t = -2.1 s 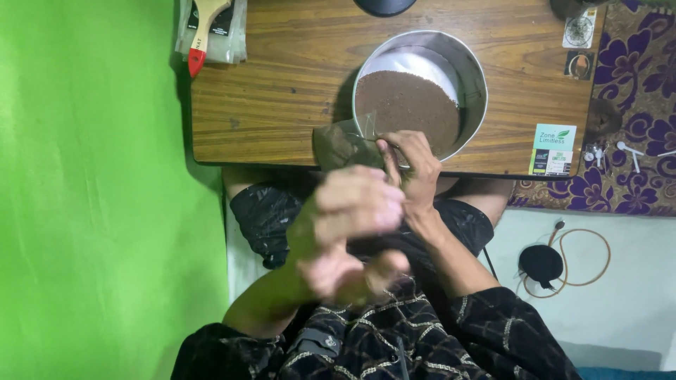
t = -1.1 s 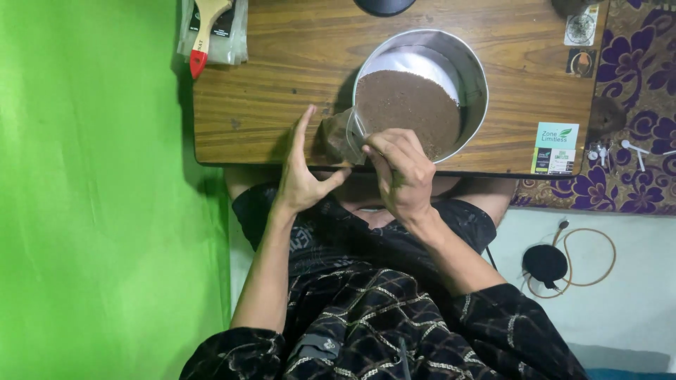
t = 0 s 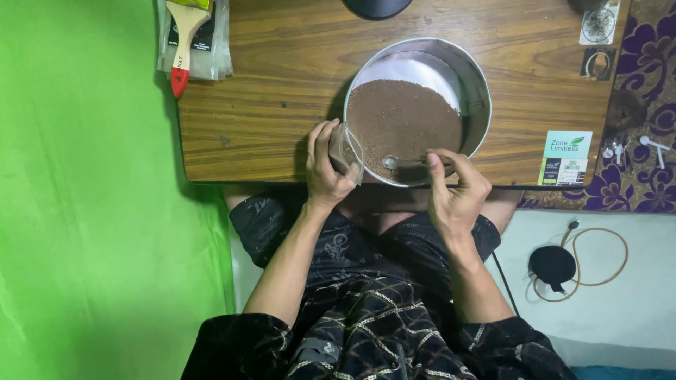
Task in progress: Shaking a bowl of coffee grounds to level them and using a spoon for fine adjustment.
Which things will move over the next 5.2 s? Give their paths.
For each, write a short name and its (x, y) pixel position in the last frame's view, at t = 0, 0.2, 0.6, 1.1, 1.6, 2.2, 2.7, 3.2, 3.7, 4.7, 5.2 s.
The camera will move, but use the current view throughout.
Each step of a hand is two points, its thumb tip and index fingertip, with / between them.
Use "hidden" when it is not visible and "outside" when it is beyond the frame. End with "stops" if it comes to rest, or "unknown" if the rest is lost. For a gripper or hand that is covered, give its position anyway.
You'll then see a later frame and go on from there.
small metal spoon: (412, 161) (404, 159) (396, 157) (417, 144) (414, 151) (402, 148) (423, 140) (345, 203) (407, 216) (447, 163) (513, 156)
clear zip bag with coffee grounds: (346, 153) (346, 153) (346, 154) (347, 153) (347, 154) (348, 153) (351, 151) (353, 147) (319, 149) (297, 115) (307, 138)
left hand: (356, 161)/(339, 122) (354, 162)/(338, 122) (355, 164)/(339, 125) (354, 164)/(340, 125) (353, 163)/(340, 125) (357, 165)/(341, 122) (359, 161)/(342, 119) (365, 156)/(346, 113) (347, 147)/(322, 112) (324, 125)/(274, 103) (355, 148)/(323, 121)
right hand: (432, 153)/(428, 151) (419, 155)/(417, 154) (415, 154)/(413, 154) (439, 132)/(436, 137) (431, 135)/(430, 141) (418, 126)/(419, 133) (464, 100)/(453, 109) (383, 155)/(382, 151) (453, 167)/(449, 159) (477, 152)/(472, 151) (524, 164)/(523, 165)

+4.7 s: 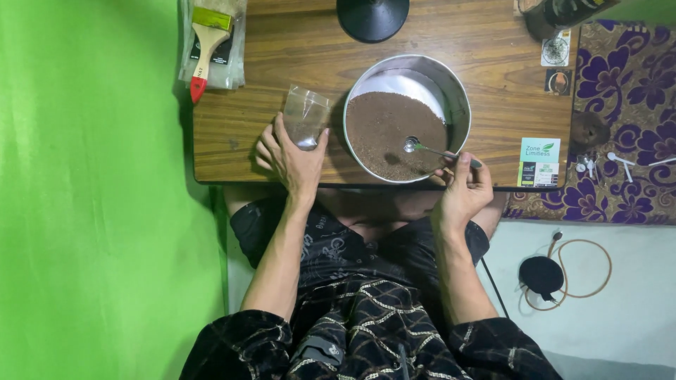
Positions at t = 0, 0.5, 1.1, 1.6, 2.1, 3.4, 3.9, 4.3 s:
round metal bowl of coffee grounds: (407, 118) (407, 118) (408, 123) (394, 189) (392, 213) (393, 211) (395, 206) (403, 204)
small metal spoon: (438, 153) (500, 152) (494, 150) (471, 149) stops
clear zip bag with coffee grounds: (304, 118) (319, 133) stops
left hand: (328, 133)/(283, 112) (356, 150)/(327, 127) (356, 151)/(347, 123) (335, 191)/(336, 152) (305, 188)/(327, 177) (303, 182)/(345, 182) (297, 182)/(341, 178) (299, 190)/(343, 183)
right hand: (469, 155)/(465, 155) (515, 168)/(514, 170) (472, 169)/(494, 166) (457, 197)/(452, 178) (444, 222)/(441, 226) (444, 215)/(434, 224) (452, 217)/(435, 216) (460, 217)/(447, 211)

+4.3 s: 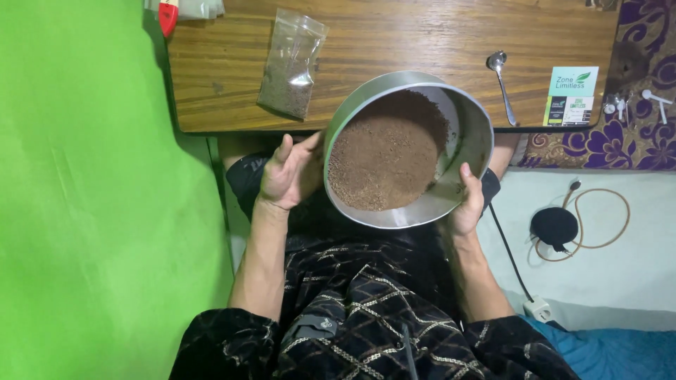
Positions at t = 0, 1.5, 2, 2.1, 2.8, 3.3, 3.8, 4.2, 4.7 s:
round metal bowl of coffee grounds: (408, 150) (405, 148) (405, 149) (406, 148) (402, 146) (400, 145) (389, 158) (404, 138) (405, 130)
left hand: (285, 132)/(338, 123) (262, 125)/(319, 118) (269, 133)/(331, 129) (267, 131)/(326, 123) (273, 149)/(329, 137) (267, 141)/(317, 124) (274, 123)/(321, 112) (274, 153)/(330, 140) (274, 152)/(325, 133)
right hand: (473, 163)/(458, 156) (470, 157)/(458, 182) (468, 156)/(453, 178) (466, 157)/(451, 179) (460, 150)/(444, 167) (455, 156)/(439, 168) (452, 157)/(436, 173) (467, 154)/(446, 162) (464, 154)/(445, 160)

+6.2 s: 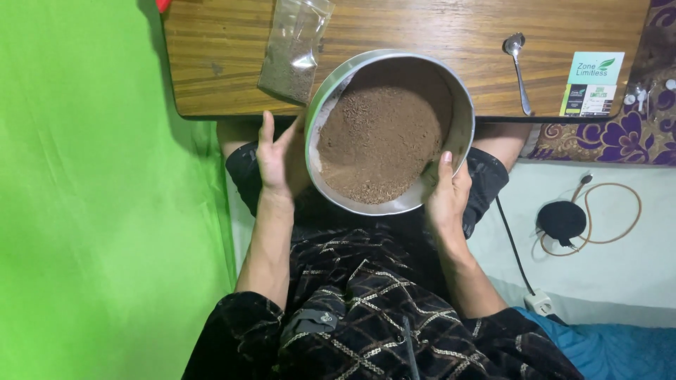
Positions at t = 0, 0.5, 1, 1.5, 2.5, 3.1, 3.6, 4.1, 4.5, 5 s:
round metal bowl of coffee grounds: (390, 132) (388, 142) (387, 143) (382, 152) (386, 150) (390, 146) (383, 145) (385, 146) (383, 135) (369, 124)
left hand: (260, 115)/(314, 104) (256, 102)/(323, 94) (259, 105)/(326, 99) (262, 111)/(325, 106) (250, 114)/(324, 103) (240, 131)/(320, 112) (250, 138)/(317, 117) (272, 164)/(315, 118) (314, 155)/(305, 136) (275, 144)/(302, 146)
right hand: (451, 152)/(436, 161) (449, 155)/(434, 158) (453, 152)/(436, 156) (450, 152)/(430, 162) (453, 151)/(433, 157) (457, 148)/(436, 158) (449, 146)/(430, 162) (450, 149)/(430, 160) (443, 159)/(438, 144) (493, 141)/(431, 141)

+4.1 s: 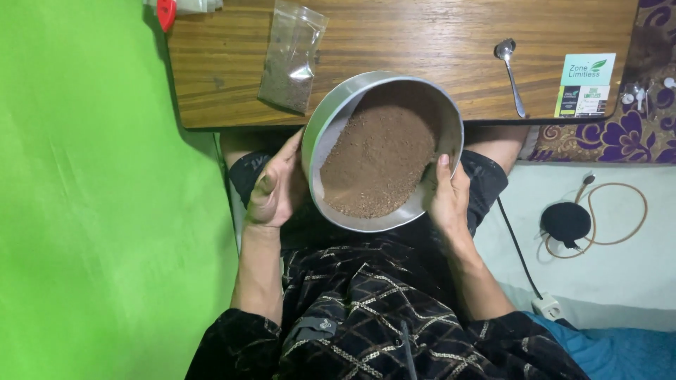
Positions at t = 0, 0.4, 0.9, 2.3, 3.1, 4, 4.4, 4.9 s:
round metal bowl of coffee grounds: (382, 152) (380, 141) (366, 131) (371, 109) (373, 108) (378, 112) (383, 104) (383, 113)
left hand: (271, 172)/(313, 126) (312, 162)/(304, 144) (274, 152)/(301, 154) (296, 148)/(314, 137) (300, 152)/(303, 131) (310, 151)/(303, 127) (312, 154)/(306, 132) (314, 151)/(309, 130)
right hand: (446, 154)/(428, 165) (440, 164)/(434, 149) (489, 145)/(428, 146) (457, 152)/(409, 152) (449, 148)/(396, 142) (449, 148)/(402, 136) (446, 150)/(404, 141) (456, 154)/(406, 142)

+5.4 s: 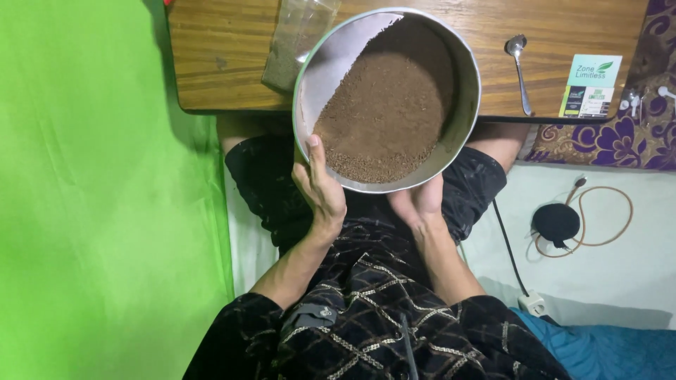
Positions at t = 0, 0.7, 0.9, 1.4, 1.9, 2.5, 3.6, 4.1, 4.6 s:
left hand: (318, 149)/(311, 129) (320, 146)/(315, 125) (328, 148)/(326, 131) (323, 140)/(323, 126) (319, 148)/(322, 138) (319, 142)/(318, 126) (323, 121)/(300, 82) (323, 124)/(297, 88) (326, 127)/(297, 91)
right hand: (452, 147)/(399, 135) (447, 146)/(403, 145) (450, 151)/(402, 153) (463, 155)/(404, 137) (465, 148)/(411, 138) (447, 143)/(403, 137) (452, 150)/(401, 139) (446, 152)/(392, 144) (450, 151)/(394, 143)

